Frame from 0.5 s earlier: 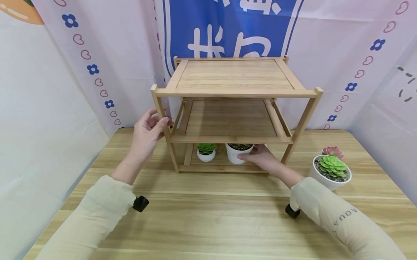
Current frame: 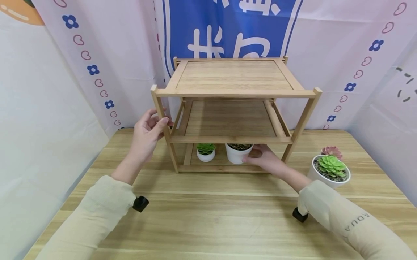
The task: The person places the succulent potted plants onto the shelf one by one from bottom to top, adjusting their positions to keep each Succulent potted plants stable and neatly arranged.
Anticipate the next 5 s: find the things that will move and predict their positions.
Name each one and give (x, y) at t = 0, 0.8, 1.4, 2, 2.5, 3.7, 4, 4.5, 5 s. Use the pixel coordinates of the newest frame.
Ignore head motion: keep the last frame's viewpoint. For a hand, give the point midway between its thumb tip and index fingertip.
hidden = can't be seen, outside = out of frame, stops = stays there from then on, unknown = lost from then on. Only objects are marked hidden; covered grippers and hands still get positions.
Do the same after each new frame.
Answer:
right hand: (240, 150) (245, 154) (249, 162) (253, 174) (259, 181) (287, 173) (295, 169) (322, 157) (338, 153)

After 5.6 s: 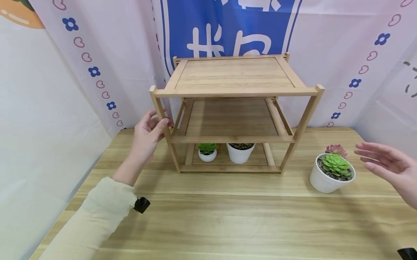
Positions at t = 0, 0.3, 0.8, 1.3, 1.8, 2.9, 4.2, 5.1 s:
right hand: (356, 153) (356, 156) (354, 161) (352, 165) (346, 172) (330, 172) (328, 168) (332, 165)

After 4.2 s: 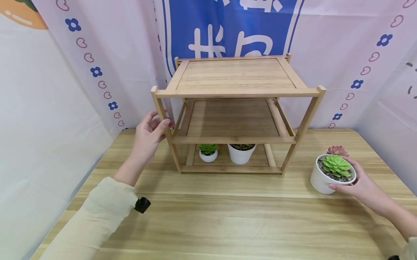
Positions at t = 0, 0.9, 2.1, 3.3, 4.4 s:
large green succulent in white round pot: (333, 174) (335, 172) (327, 170) (303, 167) (282, 157)
right hand: (330, 169) (334, 166) (325, 165) (300, 162) (278, 150)

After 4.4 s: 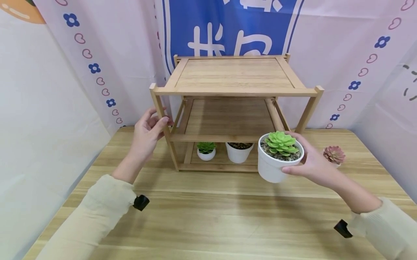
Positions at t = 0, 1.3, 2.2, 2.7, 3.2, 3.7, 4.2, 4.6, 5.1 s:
large green succulent in white round pot: (280, 157) (257, 139) (236, 130) (225, 124) (218, 121) (211, 116) (206, 112) (205, 111) (210, 107)
right hand: (276, 150) (254, 132) (234, 120) (222, 114) (215, 112) (208, 107) (203, 102) (202, 100) (205, 95)

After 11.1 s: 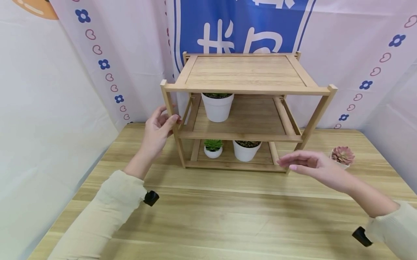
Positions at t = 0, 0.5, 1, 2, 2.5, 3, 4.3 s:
right hand: (280, 163) (294, 164) (306, 165) (332, 160) (347, 154) (359, 153) (348, 155)

